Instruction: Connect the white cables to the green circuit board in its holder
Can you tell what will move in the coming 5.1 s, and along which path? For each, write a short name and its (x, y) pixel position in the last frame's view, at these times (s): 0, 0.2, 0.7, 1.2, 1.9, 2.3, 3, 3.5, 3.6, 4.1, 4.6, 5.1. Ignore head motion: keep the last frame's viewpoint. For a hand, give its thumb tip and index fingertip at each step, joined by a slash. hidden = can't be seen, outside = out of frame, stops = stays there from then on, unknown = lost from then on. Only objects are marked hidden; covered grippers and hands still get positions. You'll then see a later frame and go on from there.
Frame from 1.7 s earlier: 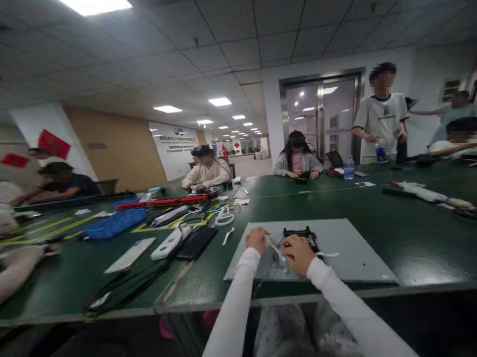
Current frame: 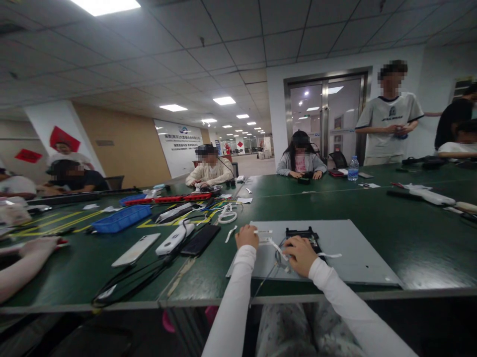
white ribbon cable: (231, 234) (233, 231) (231, 229) (231, 228) (277, 208) (281, 214) (291, 223) (289, 223) (289, 225) (291, 227) stops
left hand: (254, 235)/(258, 230) (233, 236)/(230, 232) (228, 238)/(229, 232) (228, 237)/(229, 230) (274, 219)/(276, 215) (277, 224)/(279, 221) (284, 230)/(287, 226) (281, 231)/(282, 224) (280, 232)/(282, 225) (279, 234)/(284, 231) stops
right hand: (292, 259)/(283, 257) (291, 259)/(283, 256) (292, 259)/(284, 256) (291, 258)/(283, 255) (293, 250)/(284, 248) (296, 225)/(288, 220) (304, 224)/(296, 219) (304, 225)/(298, 220) (304, 227)/(297, 221) (302, 234)/(296, 225) (301, 233)/(295, 228) (300, 233)/(294, 228)

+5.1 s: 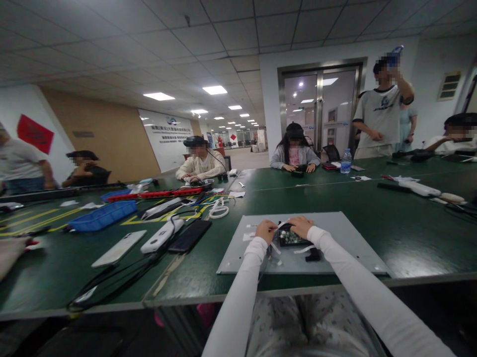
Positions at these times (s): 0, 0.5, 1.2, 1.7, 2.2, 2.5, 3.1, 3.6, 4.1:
right hand: (292, 227)/(286, 223) (292, 225)/(287, 222) (299, 219)/(295, 215) (299, 222)/(295, 218) stops

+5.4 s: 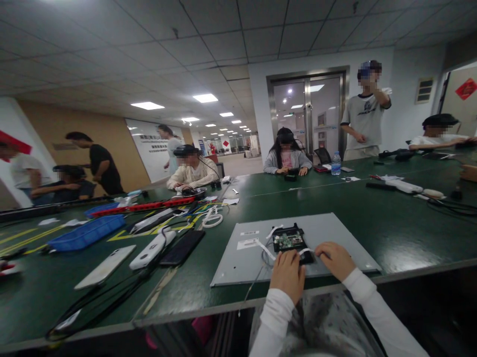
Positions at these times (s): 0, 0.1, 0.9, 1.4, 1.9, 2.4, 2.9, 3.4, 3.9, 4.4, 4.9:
right hand: (324, 256)/(317, 258) (325, 255)/(317, 257) (327, 256)/(319, 253) (327, 255)/(319, 252) (327, 254)/(319, 250) (325, 257)/(316, 253) stops

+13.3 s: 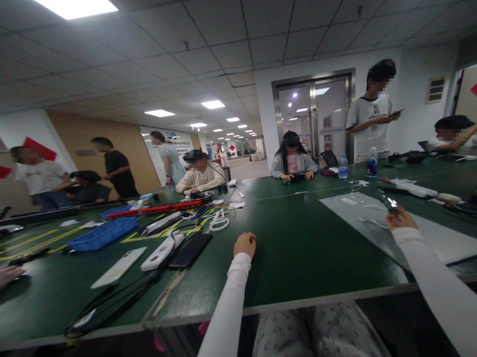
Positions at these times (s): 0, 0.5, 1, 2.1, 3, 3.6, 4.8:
green circuit board in black holder: hidden (345, 196) hidden (301, 223) (309, 218) (303, 229) (369, 204)
white ribbon cable: hidden hidden hidden (278, 230) (231, 229) (229, 235) (228, 235)
left hand: (252, 240)/(256, 239) (266, 237)/(270, 236) (275, 224)/(272, 219) (272, 233)/(270, 231) (226, 241)/(226, 241) (226, 245)/(226, 241) (229, 243)/(227, 237)

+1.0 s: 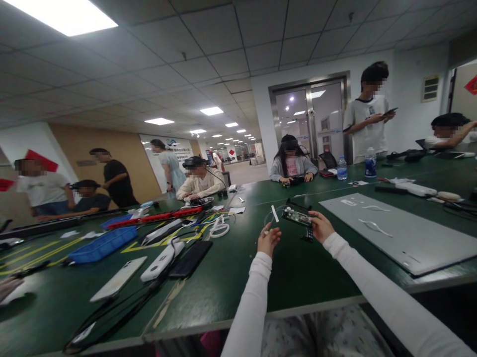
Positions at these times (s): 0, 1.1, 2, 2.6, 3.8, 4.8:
green circuit board in black holder: hidden (300, 228) (308, 222) (303, 233) (368, 206) (276, 246)
white ribbon cable: hidden (277, 235) (231, 236) (228, 242) (228, 242) (227, 247)
left hand: (274, 229)/(271, 224) (271, 239)/(269, 236) (226, 248)/(226, 248) (226, 252)/(226, 248) (229, 250)/(227, 244) (264, 248)/(263, 246)

